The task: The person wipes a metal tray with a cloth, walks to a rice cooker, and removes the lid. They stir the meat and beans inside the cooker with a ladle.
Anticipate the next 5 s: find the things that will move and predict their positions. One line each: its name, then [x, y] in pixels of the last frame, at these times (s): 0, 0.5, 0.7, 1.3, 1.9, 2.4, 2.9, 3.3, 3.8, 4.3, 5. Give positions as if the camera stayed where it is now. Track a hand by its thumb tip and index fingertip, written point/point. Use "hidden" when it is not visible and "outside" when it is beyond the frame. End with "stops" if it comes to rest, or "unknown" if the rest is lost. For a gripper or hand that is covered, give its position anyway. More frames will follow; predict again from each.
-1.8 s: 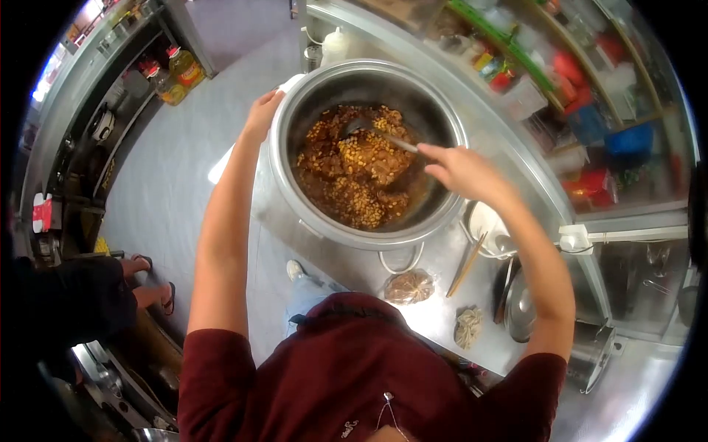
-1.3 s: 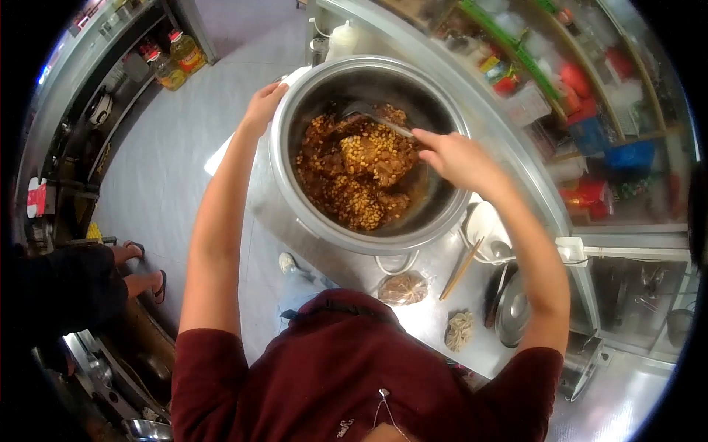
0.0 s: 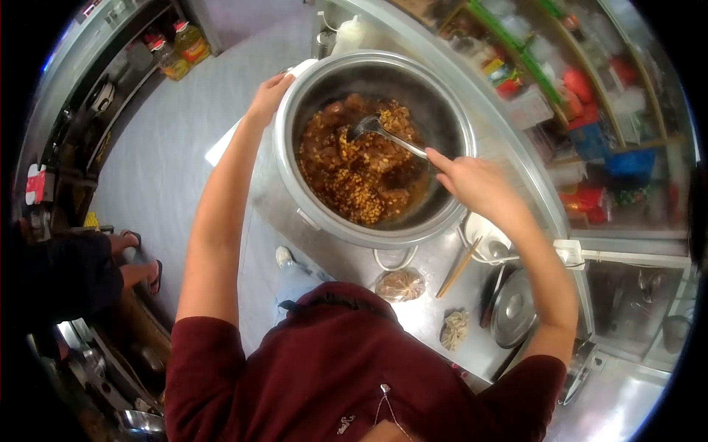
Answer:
long metal ladle: [402, 143] [421, 126] [408, 138] [400, 151] [391, 137] [404, 139] [414, 159] [397, 148] [441, 178] [423, 171] [451, 176]
right hand: [445, 178]/[433, 153] [460, 162]/[449, 136] [447, 171]/[436, 148] [443, 185]/[431, 157] [430, 168]/[420, 141] [446, 167]/[432, 141] [455, 190]/[443, 163] [439, 180]/[429, 157] [475, 215]/[468, 190] [452, 208]/[447, 186] [479, 218]/[474, 194]

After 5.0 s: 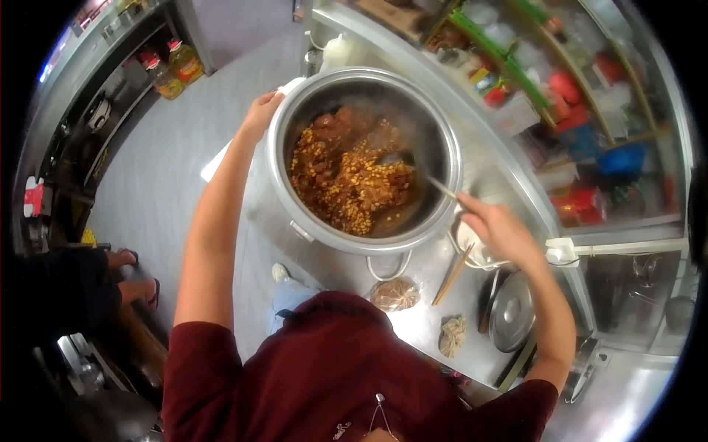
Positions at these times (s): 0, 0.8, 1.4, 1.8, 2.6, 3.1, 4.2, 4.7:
long metal ladle: [435, 182] [400, 157] [406, 147] [431, 148] [397, 150] [442, 178] [410, 137] [395, 130]
right hand: [464, 220]/[458, 197] [420, 184]/[418, 165] [425, 174]/[421, 158] [450, 181]/[449, 162] [423, 179]/[411, 154] [464, 207]/[463, 213] [427, 164]/[430, 155] [436, 132]/[429, 133]

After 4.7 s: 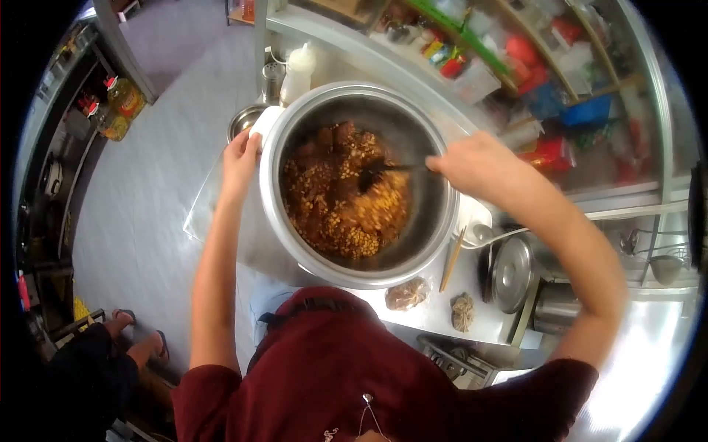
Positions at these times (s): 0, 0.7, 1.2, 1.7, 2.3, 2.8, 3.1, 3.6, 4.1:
long metal ladle: [407, 167] [469, 226] [440, 209] [431, 166] [408, 162] [402, 181] [370, 155] [397, 182] [389, 189]
right hand: [452, 167]/[442, 165] [520, 259]/[505, 234] [493, 232]/[478, 212] [466, 197]/[459, 178] [438, 185]/[431, 167] [445, 206]/[431, 181] [415, 184]/[399, 161] [443, 213]/[430, 186] [432, 219]/[422, 194]

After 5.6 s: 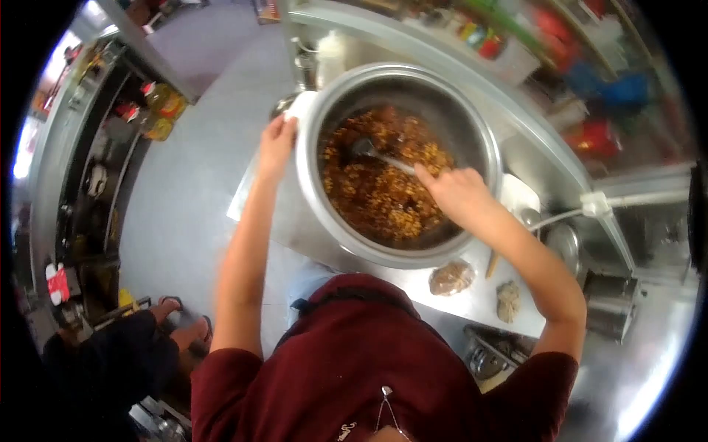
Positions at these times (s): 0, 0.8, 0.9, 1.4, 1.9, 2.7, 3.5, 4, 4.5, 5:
long metal ladle: [397, 164] [437, 144] [447, 144] [450, 156] [430, 169] [424, 160] [423, 147] [434, 134] [490, 180] [454, 166]
right hand: [444, 191]/[426, 165] [471, 176]/[466, 150] [479, 180]/[477, 156] [477, 189]/[477, 171] [475, 202]/[462, 176] [451, 186]/[449, 173] [454, 187]/[455, 164] [460, 172]/[462, 152] [521, 223]/[521, 198] [482, 199]/[480, 181]

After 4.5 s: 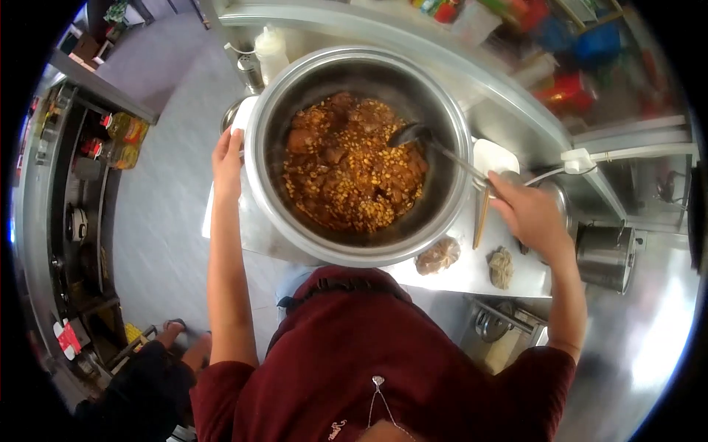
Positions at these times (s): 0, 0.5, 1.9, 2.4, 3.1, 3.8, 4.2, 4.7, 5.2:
long metal ladle: [457, 160] [415, 149] [389, 128] [419, 114] [449, 154] [415, 196] [391, 207] [368, 160] [332, 164]
right hand: [496, 203]/[493, 175] [451, 181]/[447, 160] [426, 151]/[418, 126] [454, 129]/[459, 125] [484, 180]/[488, 188] [473, 255]/[478, 251] [457, 251]/[446, 218] [450, 182]/[418, 148] [395, 182]/[363, 157]

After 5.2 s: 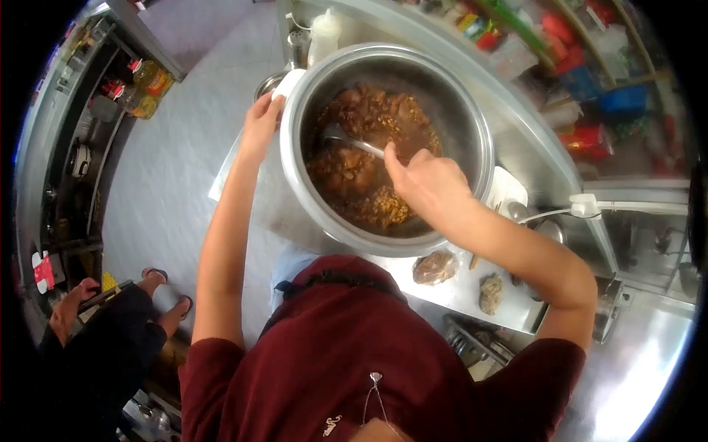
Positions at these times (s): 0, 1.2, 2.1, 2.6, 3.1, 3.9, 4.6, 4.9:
long metal ladle: [371, 148] [413, 153] [408, 134] [431, 193] [398, 155] [366, 163] [379, 132] [369, 137]
right hand: [425, 179]/[401, 148] [485, 183]/[446, 155] [459, 175]/[439, 146] [492, 232]/[460, 205] [458, 193]/[422, 164] [429, 186]/[390, 161] [446, 154]/[400, 132] [422, 166]/[396, 145]

